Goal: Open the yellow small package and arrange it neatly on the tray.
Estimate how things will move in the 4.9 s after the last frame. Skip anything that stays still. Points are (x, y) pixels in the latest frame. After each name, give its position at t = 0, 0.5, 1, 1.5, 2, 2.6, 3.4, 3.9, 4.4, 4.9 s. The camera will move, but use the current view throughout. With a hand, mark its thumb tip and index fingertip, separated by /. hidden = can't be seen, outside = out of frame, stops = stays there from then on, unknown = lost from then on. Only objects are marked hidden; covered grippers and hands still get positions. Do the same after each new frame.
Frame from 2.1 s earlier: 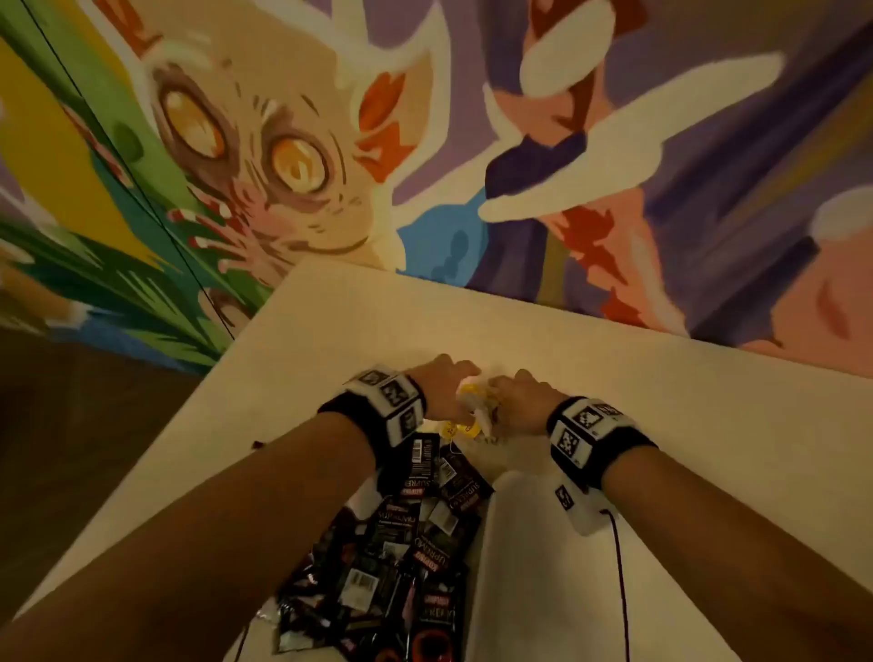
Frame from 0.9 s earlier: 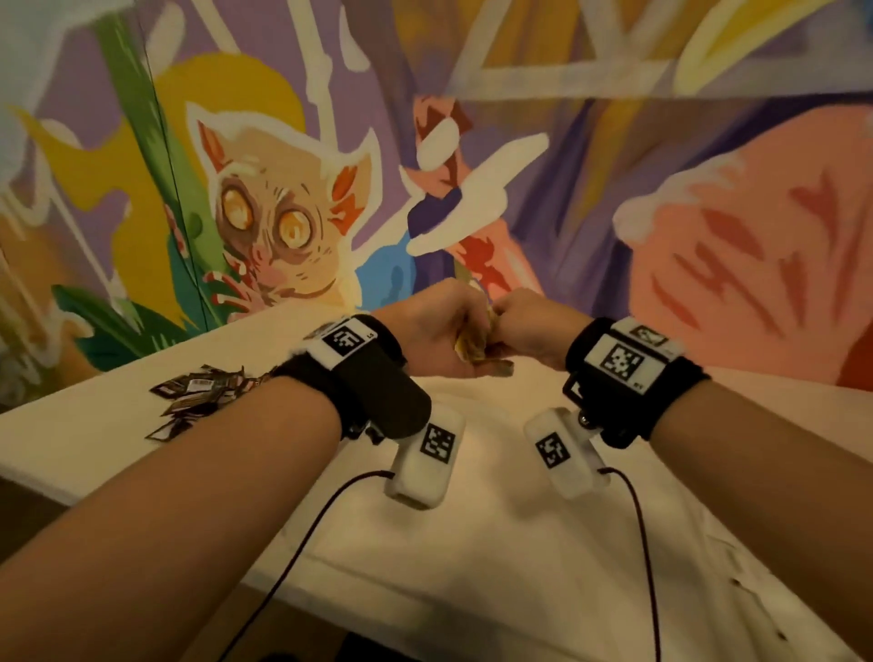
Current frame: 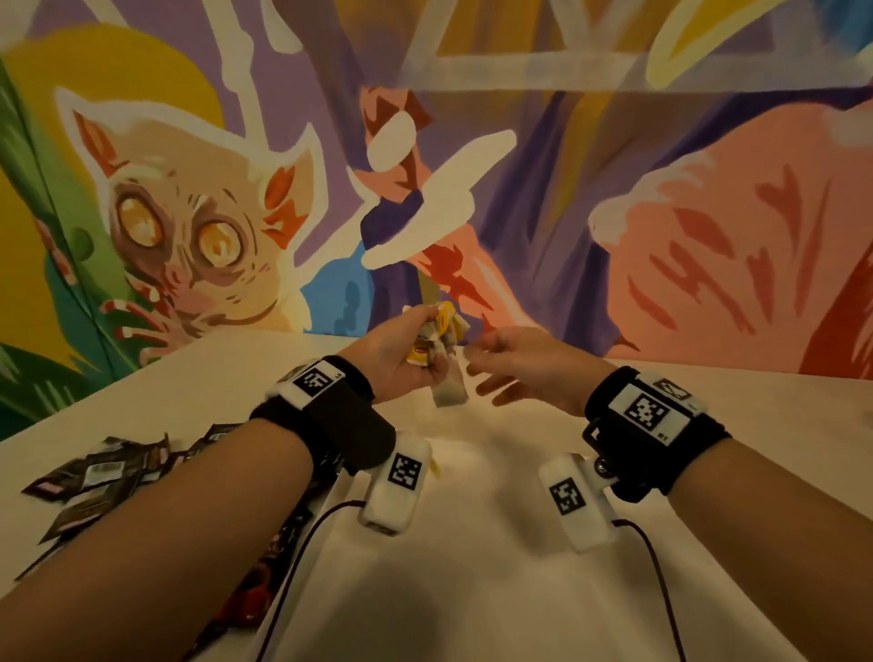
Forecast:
bunch of yellow-tagged tea bags: (436, 348) (423, 315) (474, 360) (441, 378) (425, 424) (311, 407) (327, 420) (333, 426) (302, 427) (318, 428)
tea bag with yellow tag: hidden (487, 324) (501, 286) (516, 329) (463, 397) (371, 467) stops
tea bag with yellow tag: hidden hidden hidden hidden hidden hidden hidden (330, 415) (380, 378) (329, 404)
left hand: (440, 309)/(455, 321) (432, 280)/(435, 307) (499, 341)/(498, 330) (469, 342)/(478, 351) (444, 391)/(453, 378) (316, 380)/(318, 386) (309, 366)/(347, 390) (334, 379)/(353, 391) (313, 379)/(309, 400) (331, 381)/(353, 390)
right hand: (459, 355)/(461, 357) (491, 323)/(476, 323) (498, 280)/(489, 284) (508, 307)/(513, 324) (452, 399)/(447, 398) (389, 462)/(383, 453) (346, 394)/(348, 388) (367, 387)/(367, 382) (410, 375)/(404, 350) (358, 397)/(359, 367)

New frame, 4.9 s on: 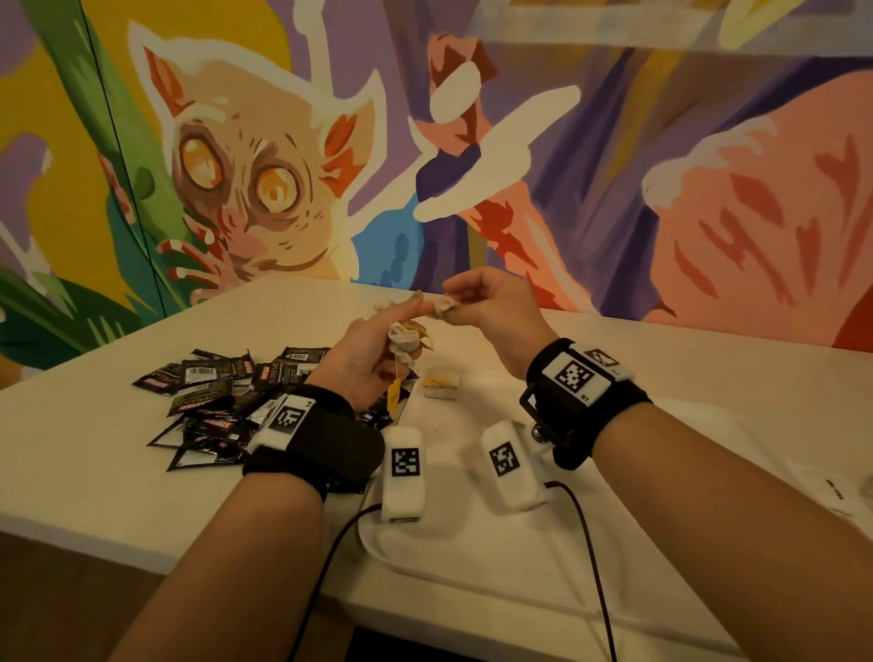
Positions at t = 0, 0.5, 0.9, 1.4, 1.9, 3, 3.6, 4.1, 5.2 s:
bunch of yellow-tagged tea bags: (404, 341) (405, 348) (417, 346) (411, 343) (406, 341) (397, 339) (370, 336) (380, 336) (379, 335)
tea bag with yellow tag: (436, 304) (430, 335) (441, 331) (470, 391) (458, 391) stops
tea bag with yellow tag: hidden hidden hidden hidden hidden (439, 322) (435, 337) (432, 392) (427, 397)
left hand: (421, 297)/(434, 311) (416, 318)/(421, 329) (437, 315)/(437, 327) (424, 310)/(422, 324) (417, 303)/(415, 321) (432, 330)/(434, 317) (390, 314)/(390, 312) (398, 307)/(395, 318) (381, 294)/(398, 304)
right hand: (443, 315)/(445, 287) (457, 344)/(436, 325) (445, 324)/(442, 324) (467, 369)/(475, 365) (466, 387)/(467, 377) (435, 301)/(440, 302) (442, 330)/(440, 322) (433, 388)/(436, 374) (466, 280)/(461, 273)

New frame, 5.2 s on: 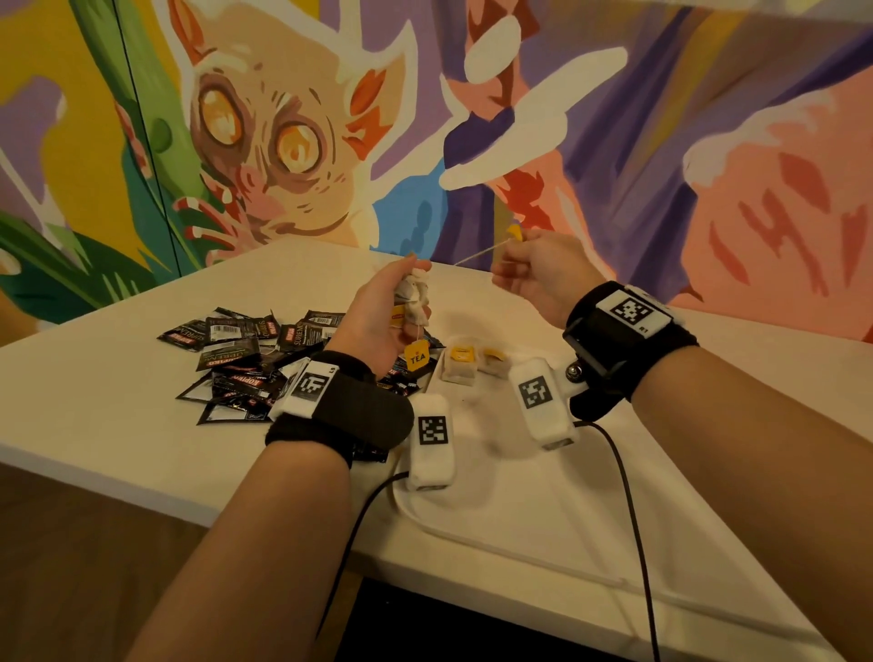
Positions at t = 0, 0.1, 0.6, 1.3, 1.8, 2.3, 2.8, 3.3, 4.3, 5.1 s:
bunch of yellow-tagged tea bags: (411, 300) (414, 304) (413, 302) (417, 302) (414, 312) (427, 349) (423, 335) (426, 330) (419, 318) (407, 306)
tea bag with yellow tag: (417, 278) (429, 276) (441, 270) (441, 252) (474, 289) (487, 372) stops
tea bag with yellow tag: hidden hidden hidden hidden hidden hidden hidden hidden (461, 279) (429, 279)
left hand: (415, 258)/(432, 269) (426, 265)/(430, 279) (431, 271)/(430, 283) (430, 266)/(439, 270) (423, 257)/(434, 279) (454, 327)/(462, 342) (441, 298)/(451, 322) (421, 267)/(455, 305) (433, 251)/(447, 286) (426, 268)/(426, 271)
right hand: (502, 248)/(498, 240) (520, 232)/(520, 221) (501, 259)/(502, 245) (460, 269)/(455, 250) (476, 288)/(485, 286) (496, 376)/(497, 373) (498, 365)/(497, 354) (431, 314)/(440, 303) (482, 276)/(470, 260) (528, 298)/(521, 287)

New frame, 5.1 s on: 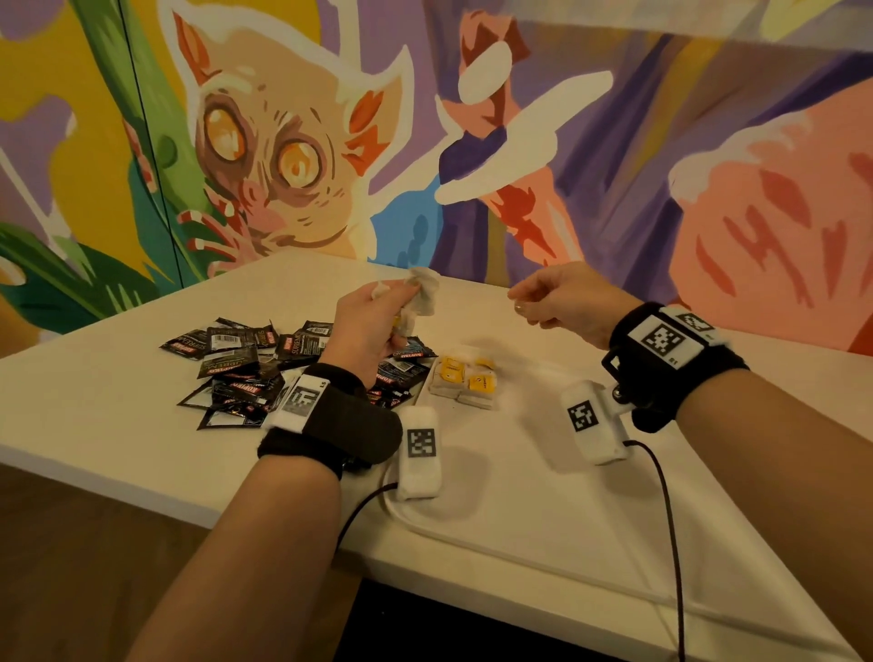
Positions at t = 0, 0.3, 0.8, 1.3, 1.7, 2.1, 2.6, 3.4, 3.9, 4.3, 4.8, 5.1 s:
bunch of yellow-tagged tea bags: (400, 317) (401, 320) (411, 327) (396, 316) (404, 315) (426, 314) (473, 293) (460, 321) (436, 328) (426, 324) (439, 329) (412, 304)
tea bag with yellow tag: (423, 291) (425, 291) (441, 297) (450, 384) (444, 395) (458, 385) stops
tea bag with yellow tag: hidden hidden hidden hidden hidden hidden hidden (538, 327) (579, 291) (589, 281) (565, 217) (583, 251)
left hand: (417, 280)/(418, 283) (417, 280)/(418, 283) (433, 288)/(435, 291) (408, 274)/(413, 283) (408, 268)/(429, 286) (436, 274)/(452, 286) (475, 255)/(496, 268) (469, 293)/(487, 296) (455, 300)/(461, 300) (455, 269)/(475, 296) (484, 322)/(495, 329) (444, 281)/(464, 272)
right hand: (515, 309)/(509, 298) (481, 309)/(475, 301) (449, 303)/(440, 292) (459, 385)/(458, 387) (446, 394)/(451, 389) (491, 297)/(494, 301) (517, 295)/(510, 299) (545, 323)/(532, 308) (578, 301)/(586, 271) (585, 291)/(575, 256) (558, 221)/(545, 189) (569, 265)/(571, 224)

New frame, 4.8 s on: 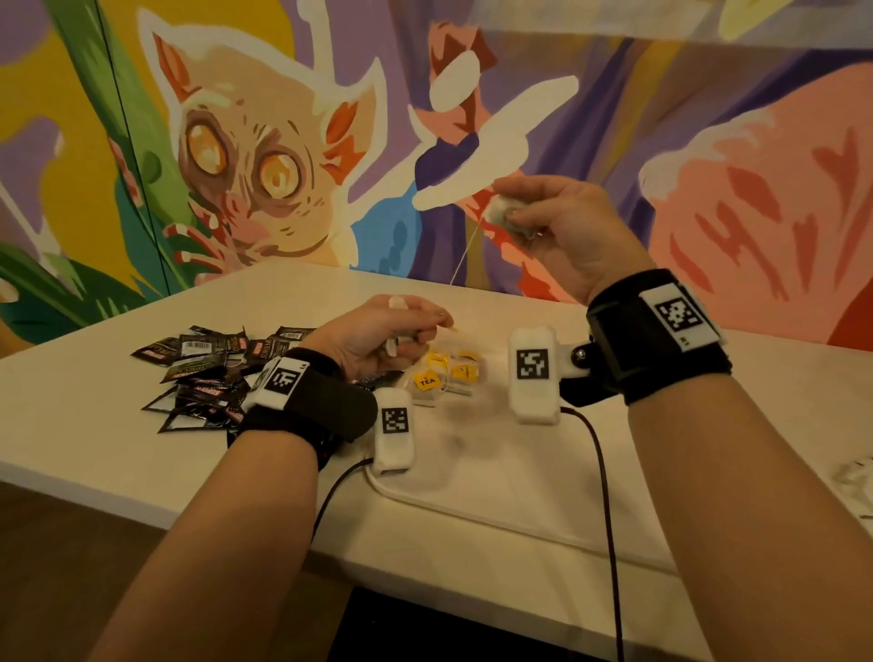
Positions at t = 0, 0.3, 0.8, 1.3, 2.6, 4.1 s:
bunch of yellow-tagged tea bags: (396, 328) (371, 305) (376, 301) (385, 307) (407, 308) hidden
tea bag with yellow tag: (505, 213) (528, 248) (475, 280) (432, 297) (462, 385) (462, 385)
left hand: (440, 320)/(451, 327) (402, 281)/(421, 272) (414, 284)/(423, 280) (426, 293)/(416, 286) (416, 323)/(437, 261) (400, 266)/(408, 274)
right hand: (504, 218)/(492, 188) (522, 262)/(524, 222) (483, 272)/(479, 265) (425, 289)/(420, 292) (398, 304)/(405, 299) (419, 262)/(428, 266)

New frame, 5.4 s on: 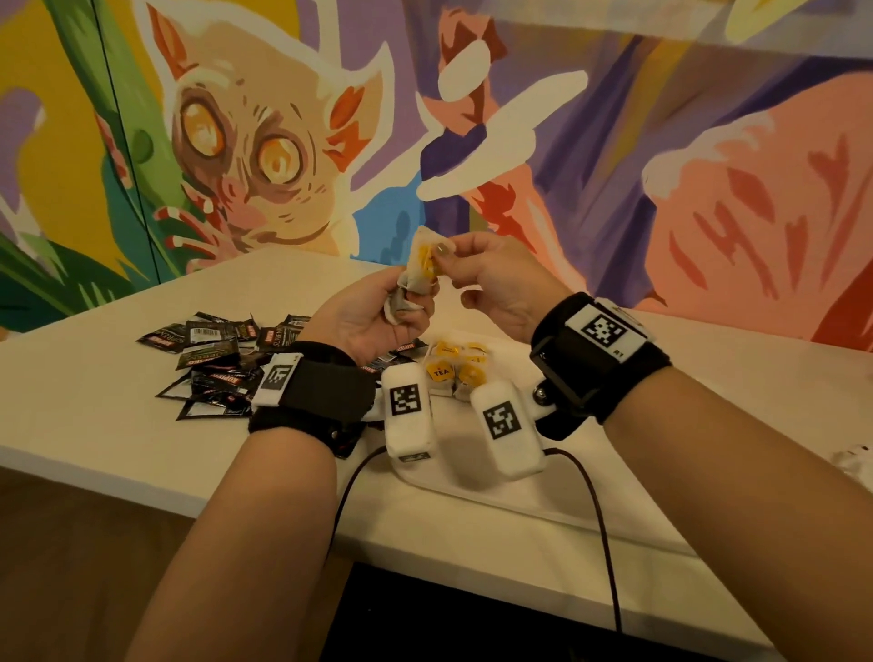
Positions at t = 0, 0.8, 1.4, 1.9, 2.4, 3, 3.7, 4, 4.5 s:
bunch of yellow-tagged tea bags: (402, 303) (382, 277) (449, 288) (462, 291) (473, 289) (458, 312) (432, 264) (447, 308) (486, 307)
tea bag with yellow tag: (421, 259) (442, 380) (437, 369) stops
tea bag with yellow tag: hidden hidden hidden (481, 285) (494, 274) (507, 293) (485, 351) (482, 364) (482, 364)
left hand: (420, 269)/(432, 272) (365, 250)/(389, 240) (455, 286)/(457, 254) (482, 287)/(477, 270) (492, 277)/(490, 268) (488, 279)/(487, 297) (431, 227)/(456, 242) (451, 291)/(471, 291) (484, 305)/(480, 277)
right hand: (431, 253)/(435, 254) (429, 379)/(438, 374) (473, 282)/(468, 283) (487, 291)/(483, 286) (499, 278)/(495, 278) (505, 279)/(498, 267) (486, 351)/(496, 350) (476, 336)/(494, 338) (500, 296)/(489, 310)

